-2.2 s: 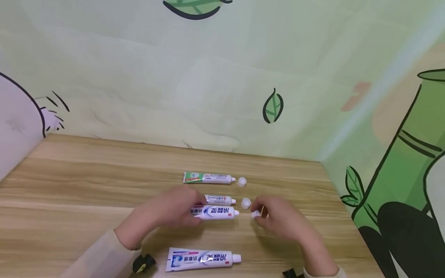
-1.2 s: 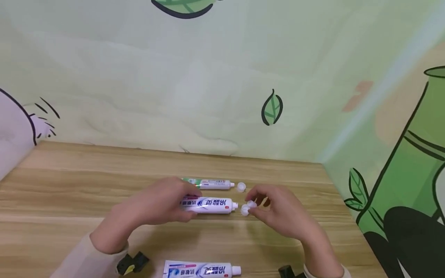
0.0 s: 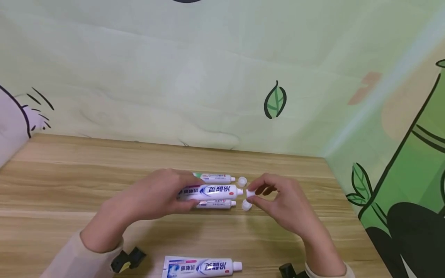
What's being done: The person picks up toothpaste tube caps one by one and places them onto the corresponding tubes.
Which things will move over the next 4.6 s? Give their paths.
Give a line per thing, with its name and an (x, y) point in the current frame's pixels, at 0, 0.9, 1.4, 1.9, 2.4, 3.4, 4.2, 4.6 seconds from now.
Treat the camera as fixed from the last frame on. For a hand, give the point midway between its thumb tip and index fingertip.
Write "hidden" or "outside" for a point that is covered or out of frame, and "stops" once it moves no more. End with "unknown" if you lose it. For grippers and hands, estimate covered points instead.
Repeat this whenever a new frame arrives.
left hand: (200, 190) (203, 185) (204, 182) (204, 182) (206, 182) stops

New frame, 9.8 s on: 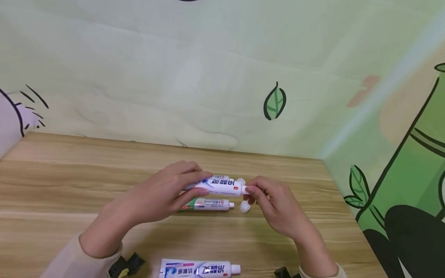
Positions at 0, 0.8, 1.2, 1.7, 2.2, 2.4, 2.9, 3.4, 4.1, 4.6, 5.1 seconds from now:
left hand: (209, 181) (207, 179) (207, 180) (208, 181) (208, 181) (208, 181) (209, 182) (208, 182) (208, 185) (201, 183) (195, 181)

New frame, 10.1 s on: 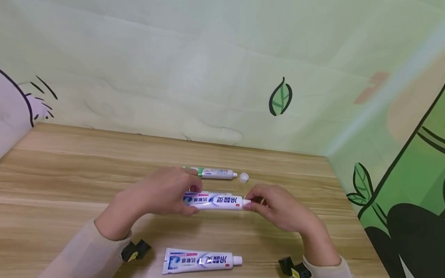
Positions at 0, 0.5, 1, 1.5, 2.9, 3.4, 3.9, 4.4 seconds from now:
white and blue toothpaste tube: (209, 201) (209, 204) (208, 211) (207, 215) (205, 223) stops
small white toothpaste cap: (247, 203) (246, 206) (244, 213) (242, 217) (237, 225) stops
left hand: (198, 199) (197, 201) (197, 206) (196, 211) (192, 217) (194, 209) (198, 189) (198, 192)
right hand: (241, 202) (239, 205) (238, 210) (237, 214) (234, 218) (235, 211) (242, 194) (239, 196)

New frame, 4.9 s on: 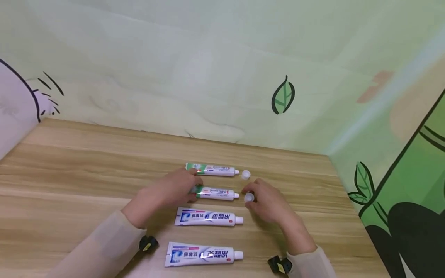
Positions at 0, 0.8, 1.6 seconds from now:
white and green toothpaste tube: (210, 193) (211, 191) (214, 178)
round translucent white toothpaste cap: (249, 198) (249, 194) (257, 182)
left hand: (200, 188) (200, 190) (201, 173)
right hand: (240, 193) (242, 190) (248, 177)

